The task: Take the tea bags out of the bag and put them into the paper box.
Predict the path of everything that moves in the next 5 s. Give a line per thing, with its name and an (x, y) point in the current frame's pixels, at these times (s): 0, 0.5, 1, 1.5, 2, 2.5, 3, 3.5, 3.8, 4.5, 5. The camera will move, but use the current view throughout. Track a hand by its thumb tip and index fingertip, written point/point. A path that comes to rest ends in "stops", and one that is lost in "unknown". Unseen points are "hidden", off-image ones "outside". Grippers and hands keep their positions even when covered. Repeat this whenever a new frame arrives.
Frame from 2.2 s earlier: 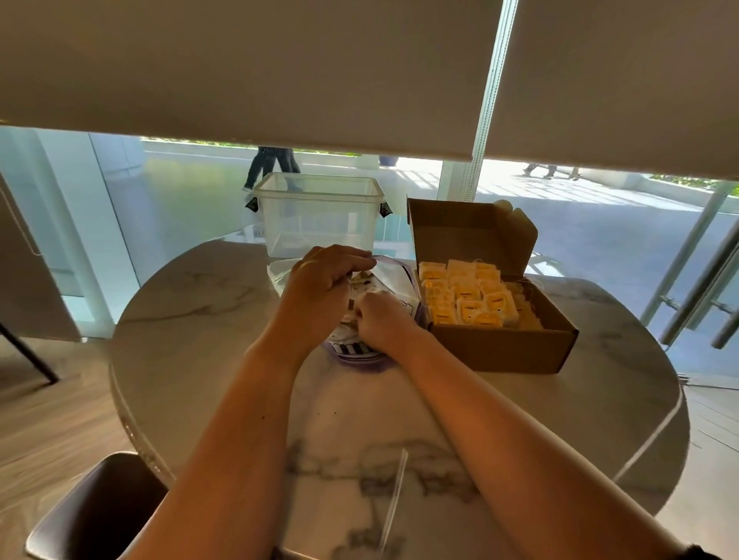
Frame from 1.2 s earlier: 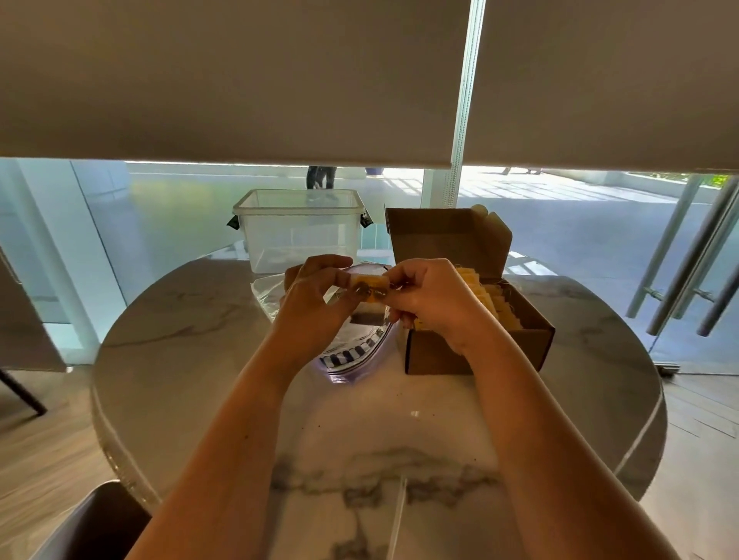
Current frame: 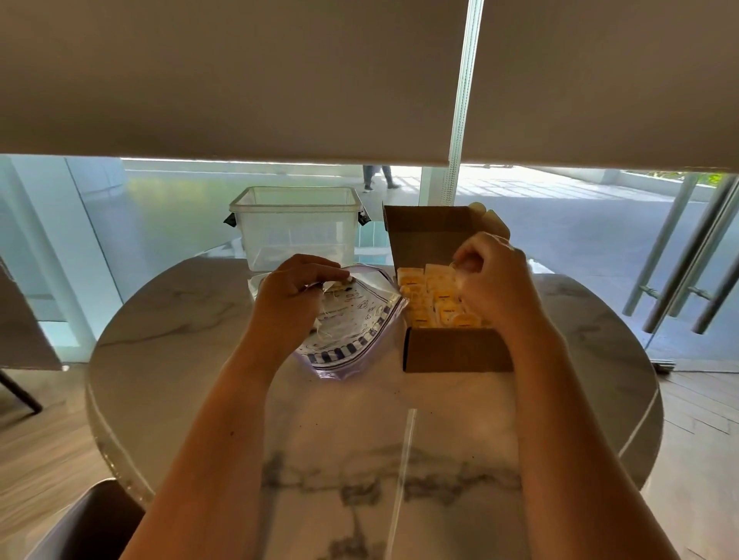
clear zip bag with purple seal: (343, 320) (354, 312) (335, 330) (342, 333) (347, 327) (354, 319) (349, 320) (347, 320) (349, 319) (335, 308) (330, 295)
tea bag with yellow tag: hidden hidden (339, 308) (373, 303) (375, 280) (413, 269) (518, 277) (491, 307) (482, 315) hidden hidden
left hand: (312, 288)/(348, 273) (316, 290)/(344, 273) (325, 287)/(349, 274) (366, 296)/(363, 298) (372, 285)/(365, 284) (363, 279)/(370, 270) (363, 281)/(371, 274) (358, 283)/(369, 275) (353, 287)/(366, 275) (308, 274)/(329, 257) (297, 268)/(318, 240)
right hand: (461, 267)/(452, 259) (315, 336)/(308, 329) (349, 313)/(336, 302) (369, 270)/(364, 263) (375, 278)/(373, 265) (422, 252)/(421, 241) (536, 259)/(533, 256) (497, 296)/(494, 293) (487, 310)/(487, 319) (353, 308)/(336, 301) (331, 311)/(317, 292)

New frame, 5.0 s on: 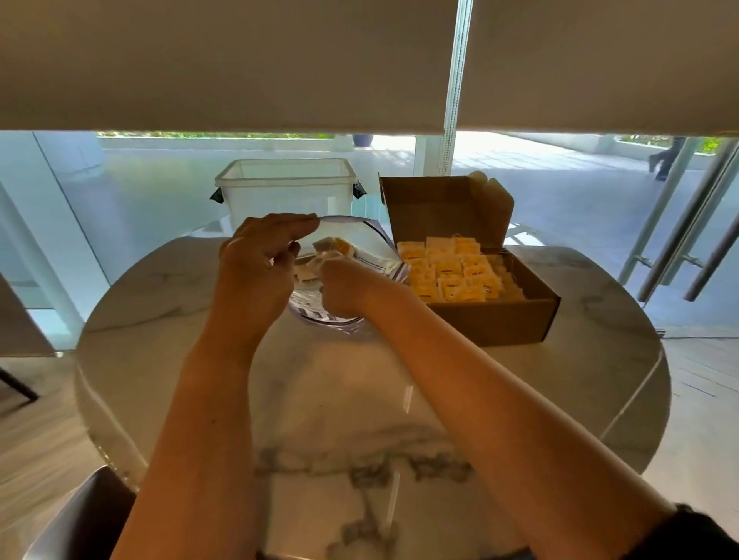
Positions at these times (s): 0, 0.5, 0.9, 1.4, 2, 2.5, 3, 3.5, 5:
clear zip bag with purple seal: (329, 272) (304, 269) (317, 279) (335, 280) (336, 289) (342, 313) (342, 314) (357, 301) (326, 300)
tea bag with yellow tag: hidden hidden hidden hidden (322, 317) (341, 271) (366, 258) (515, 236) (495, 247)
left hand: (292, 244)/(314, 214) (277, 240)/(296, 206) (280, 237)/(299, 206) (295, 262)/(321, 236) (302, 278)/(336, 262) (345, 269)/(350, 253) (357, 260)/(357, 262) (366, 273)/(371, 273) (302, 259)/(338, 238)
right hand: (329, 289)/(313, 270) (297, 270)/(308, 253) (300, 279)/(310, 280) (327, 321)/(310, 277) (324, 323)/(330, 298) (357, 275)/(346, 259) (367, 270)/(369, 257) (528, 232)/(523, 232) (326, 299)/(316, 289)

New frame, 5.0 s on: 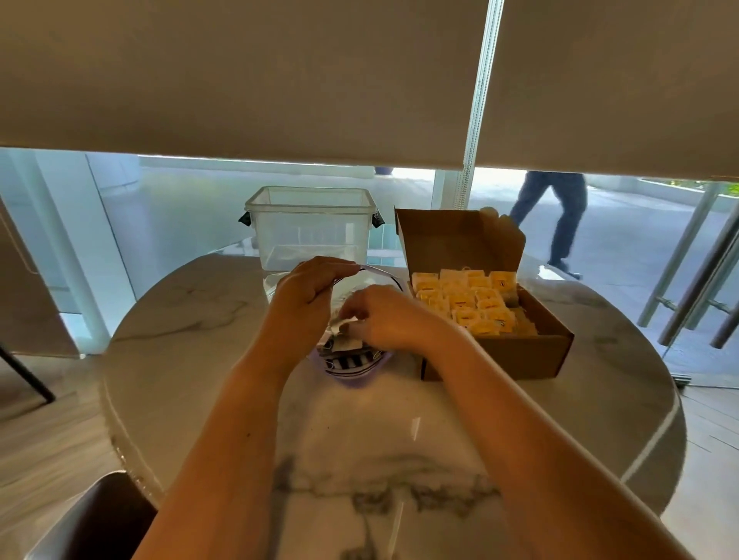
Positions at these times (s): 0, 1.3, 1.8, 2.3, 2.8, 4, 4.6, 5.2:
clear zip bag with purple seal: (341, 323) (349, 335) (351, 334) (354, 330) stops
tea bag with yellow tag: hidden (370, 286) (398, 288) (411, 287) (501, 260) hidden hidden hidden
tea bag with yellow tag: hidden (357, 285) (371, 287) (364, 277) (359, 262) (364, 265) (463, 252) (513, 295)
left hand: (321, 283)/(356, 266) (360, 279)/(359, 283) (358, 274)/(364, 285) (349, 250)/(362, 280) (342, 249)/(349, 267) (358, 263)/(356, 267) (370, 314)/(381, 286) (328, 300)/(365, 283)
right hand: (341, 322)/(332, 312) (375, 284)/(371, 287) (400, 283)/(398, 281) (418, 274)/(407, 251) (517, 259)/(509, 245) (494, 251)/(485, 247) (469, 254)/(469, 243) (518, 290)/(528, 280)

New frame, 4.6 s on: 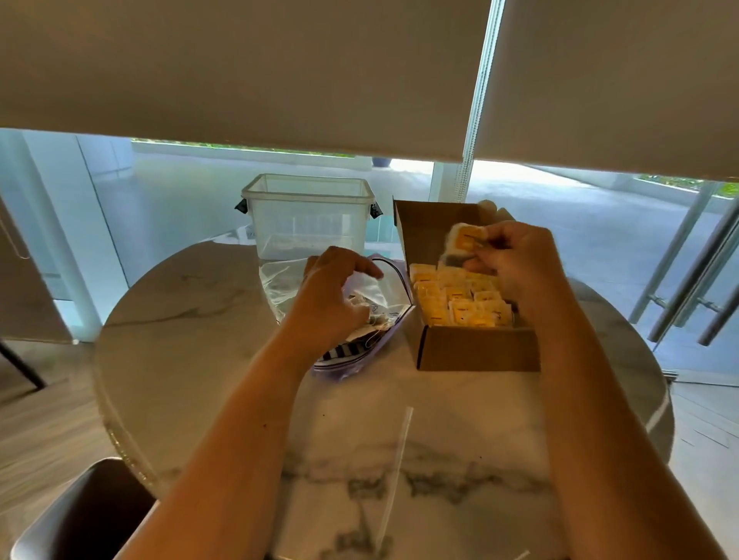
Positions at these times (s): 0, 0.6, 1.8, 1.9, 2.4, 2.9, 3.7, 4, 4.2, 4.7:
clear zip bag with purple seal: (356, 318) (352, 314) (335, 316) (334, 316) (337, 324) (314, 297) stops
tea bag with yellow tag: (462, 244) (509, 288) hidden hidden hidden hidden hidden hidden hidden hidden
tea bag with yellow tag: hidden hidden hidden hidden (380, 277) (397, 280) (527, 279) (509, 291) (507, 289) hidden
left hand: (367, 304)/(379, 276) (325, 289)/(363, 272) (324, 272)/(354, 258) (325, 271)/(352, 258) (340, 252)/(352, 236) (411, 291)/(421, 270) (395, 282)/(405, 286) (393, 274)/(408, 281) (397, 275)/(407, 274) (401, 278)/(410, 287)
right hand: (468, 245)/(468, 235) (514, 284)/(525, 273) (346, 315)/(334, 310) (349, 303)/(339, 299) (370, 267)/(367, 250) (393, 271)/(403, 229) (532, 272)/(534, 258) (518, 296)/(509, 272) (518, 293)/(516, 277) (520, 310)/(516, 301)

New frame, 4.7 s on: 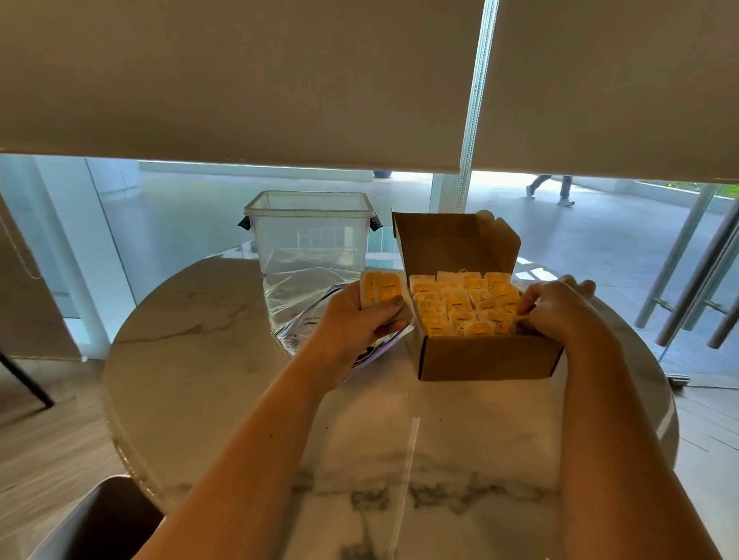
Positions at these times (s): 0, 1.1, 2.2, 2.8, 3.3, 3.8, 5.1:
tea bag with yellow tag: (387, 291) (469, 272) (508, 300) hidden hidden hidden hidden
tea bag with yellow tag: (369, 289) (385, 296) (409, 322) (399, 309) (410, 309) (522, 280) (506, 311)
left hand: (400, 290)/(408, 298) (412, 297)/(413, 301) (437, 328)/(431, 321) (413, 304)/(425, 314) (425, 312)/(426, 316) (429, 326)/(437, 316) (426, 326)/(438, 315)
right hand: (520, 318)/(515, 309) (464, 277)/(473, 262) (511, 299)/(515, 286) (486, 269)/(482, 264) (417, 300)/(417, 295) (525, 278)/(528, 266) (500, 321)/(498, 317)

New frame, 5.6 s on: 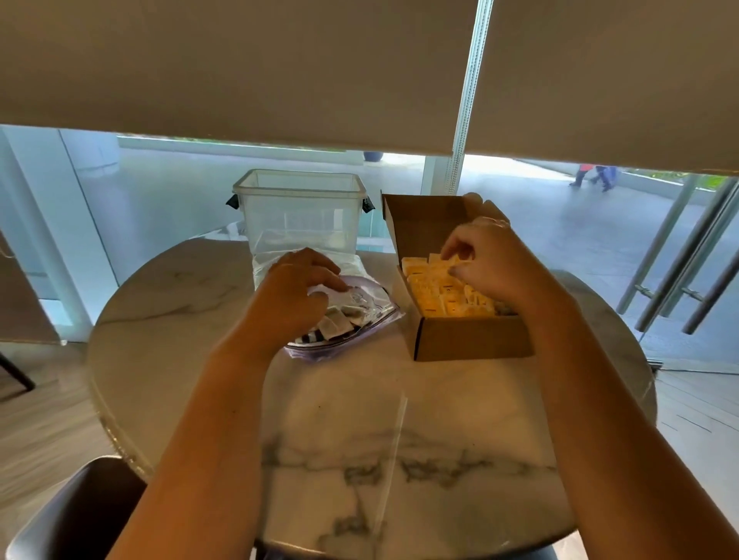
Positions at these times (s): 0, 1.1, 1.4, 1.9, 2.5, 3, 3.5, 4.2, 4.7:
clear zip bag with purple seal: (335, 306) (327, 316) (341, 311) (296, 296) stops
tea bag with yellow tag: hidden (362, 314) (391, 295) (397, 268) (394, 274) (409, 268) (446, 264) (506, 298) (510, 300)
tea bag with yellow tag: hidden (353, 275) (357, 258) (364, 278) (372, 258) (383, 260) (384, 276) stops
left hand: (316, 292)/(346, 291) (341, 246)/(349, 248) (345, 249)/(351, 242) (398, 268)/(392, 258) (399, 280)/(385, 257) (376, 260)/(384, 277) (380, 275)/(395, 267) stops
right hand: (445, 261)/(436, 253) (354, 287)/(347, 286) (386, 274)/(375, 259) (401, 257)/(392, 251) (389, 270)/(394, 255) (392, 259)/(406, 234) (451, 263)/(451, 254) (515, 294)/(507, 290) (501, 300)/(500, 289)

